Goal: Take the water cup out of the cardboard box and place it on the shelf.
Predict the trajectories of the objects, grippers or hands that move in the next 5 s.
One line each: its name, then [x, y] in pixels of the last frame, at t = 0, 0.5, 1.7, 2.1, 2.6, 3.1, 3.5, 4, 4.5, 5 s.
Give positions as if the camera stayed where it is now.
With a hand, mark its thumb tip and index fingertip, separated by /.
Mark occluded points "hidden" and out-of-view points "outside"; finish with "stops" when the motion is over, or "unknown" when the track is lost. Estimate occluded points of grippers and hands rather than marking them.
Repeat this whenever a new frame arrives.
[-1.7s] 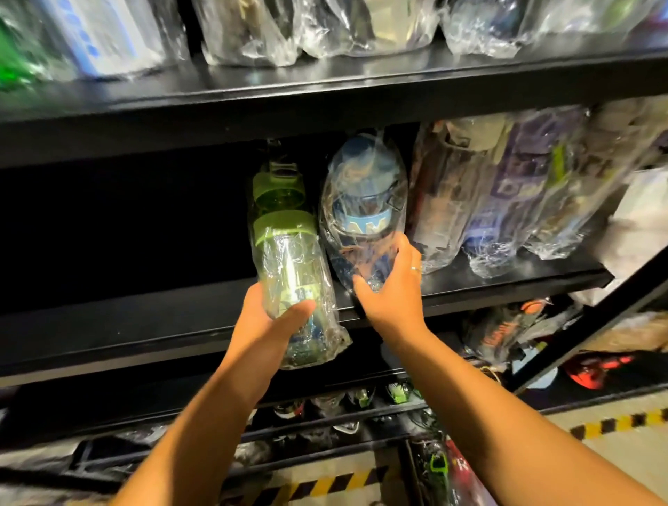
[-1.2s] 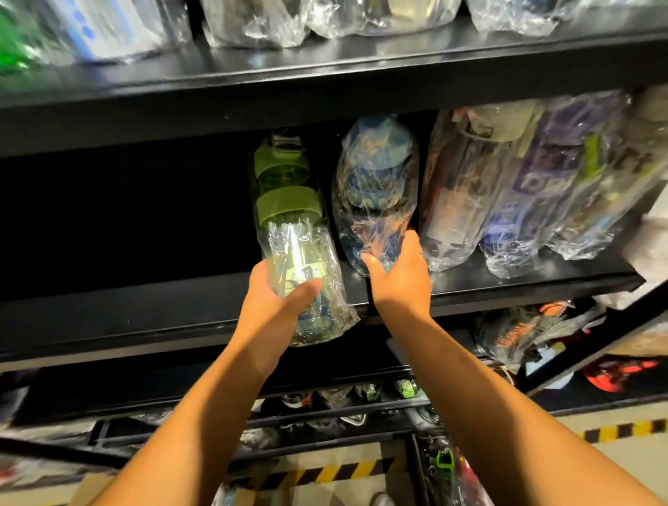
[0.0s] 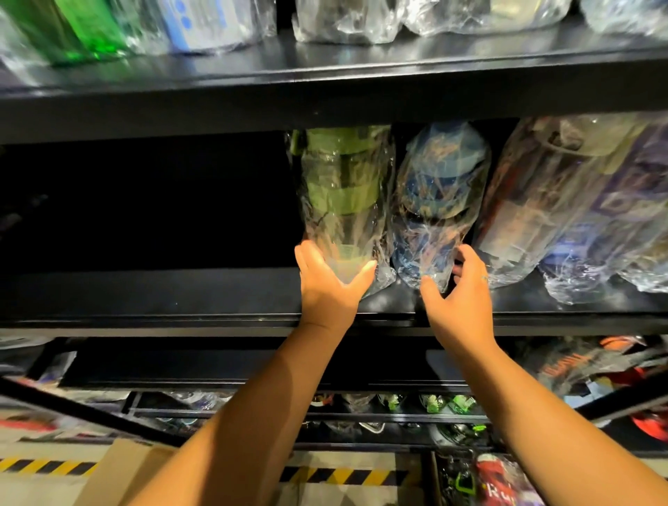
left hand: [373, 260]/[331, 253] [374, 264]/[336, 259] [269, 408]/[221, 357] outside outside outside outside/[94, 496] outside outside/[167, 505] outside
right hand: [425, 275]/[460, 243] [425, 274]/[460, 241] [286, 430]/[295, 363] outside/[116, 497] outside outside/[111, 464] outside/[175, 497] outside outside outside

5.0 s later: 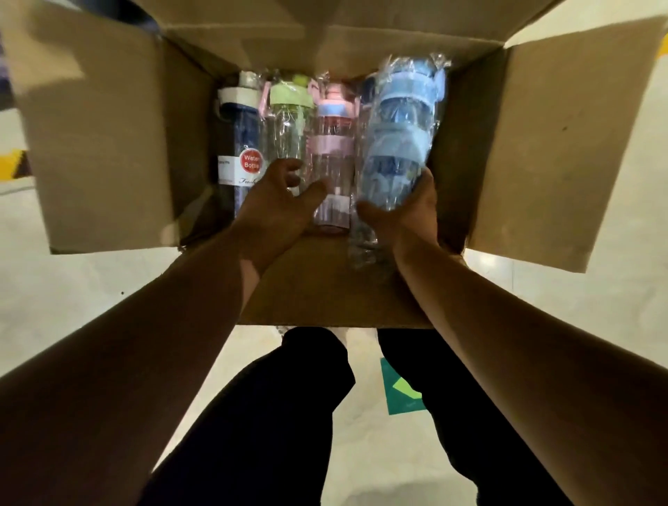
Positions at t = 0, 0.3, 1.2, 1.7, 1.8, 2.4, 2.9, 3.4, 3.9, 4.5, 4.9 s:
light blue water bottle with large lettering: [397, 151] [308, 160] [270, 177] hidden hidden hidden hidden hidden hidden hidden hidden
clear water bottle with white lid and blue latch: [381, 151] [381, 151] [402, 180] hidden hidden hidden hidden hidden hidden hidden hidden
left hand: [330, 176]/[303, 157] [331, 151]/[311, 137] [306, 176]/[260, 147] unknown
right hand: [358, 198]/[414, 162] [344, 179]/[346, 173] [368, 183]/[409, 173] unknown

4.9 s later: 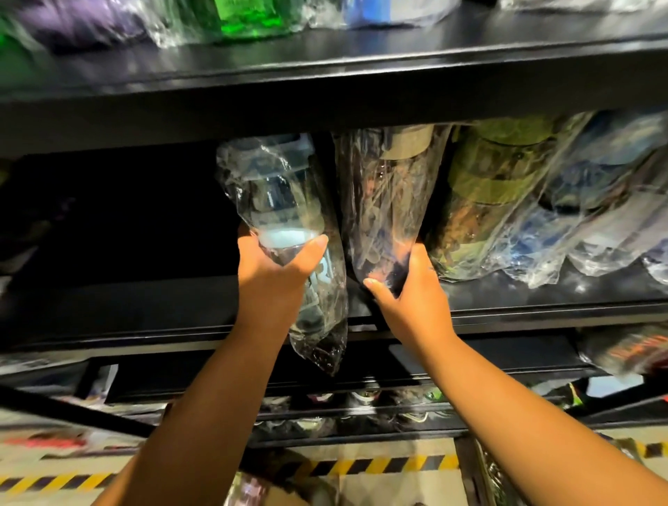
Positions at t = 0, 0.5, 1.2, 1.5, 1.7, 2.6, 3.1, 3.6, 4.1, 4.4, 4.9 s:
light blue water bottle with large lettering: [292, 242] [288, 227] [308, 214] stops
left hand: [322, 229]/[283, 252] [337, 257]/[271, 218] [341, 271]/[297, 264] [343, 279]/[297, 264] [340, 306]/[289, 266] outside outside outside outside outside outside
right hand: [367, 279]/[394, 261] [366, 281]/[396, 263] [368, 270]/[402, 265] [372, 282]/[402, 251] [381, 312]/[417, 259] outside outside outside outside outside outside

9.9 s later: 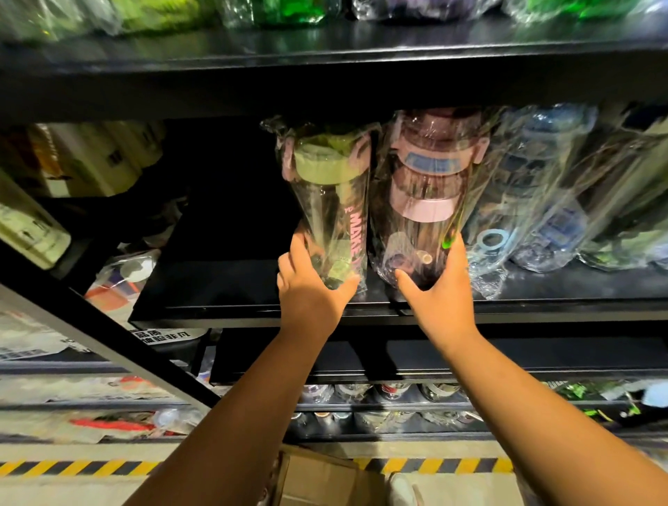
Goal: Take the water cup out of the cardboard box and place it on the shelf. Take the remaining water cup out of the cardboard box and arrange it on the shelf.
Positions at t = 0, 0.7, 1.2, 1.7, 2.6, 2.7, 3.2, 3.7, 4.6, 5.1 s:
clear water bottle with lime lid and pink lettering: [332, 207] [341, 197] [345, 200] [345, 200] hidden hidden hidden hidden hidden hidden
white-capped water bottle with blue core and red label: [259, 489] [259, 489] [259, 489] [259, 489] [259, 489] [259, 489] [259, 489] [263, 491] outside outside
left hand: [357, 278]/[300, 236] [364, 263]/[321, 253] [353, 305]/[307, 256] [326, 474]/[299, 407] outside outside outside outside/[248, 490] outside outside
right hand: [397, 270]/[445, 226] [394, 263]/[446, 226] [387, 306]/[446, 263] [345, 469]/[365, 411] outside outside outside outside/[295, 504] outside outside

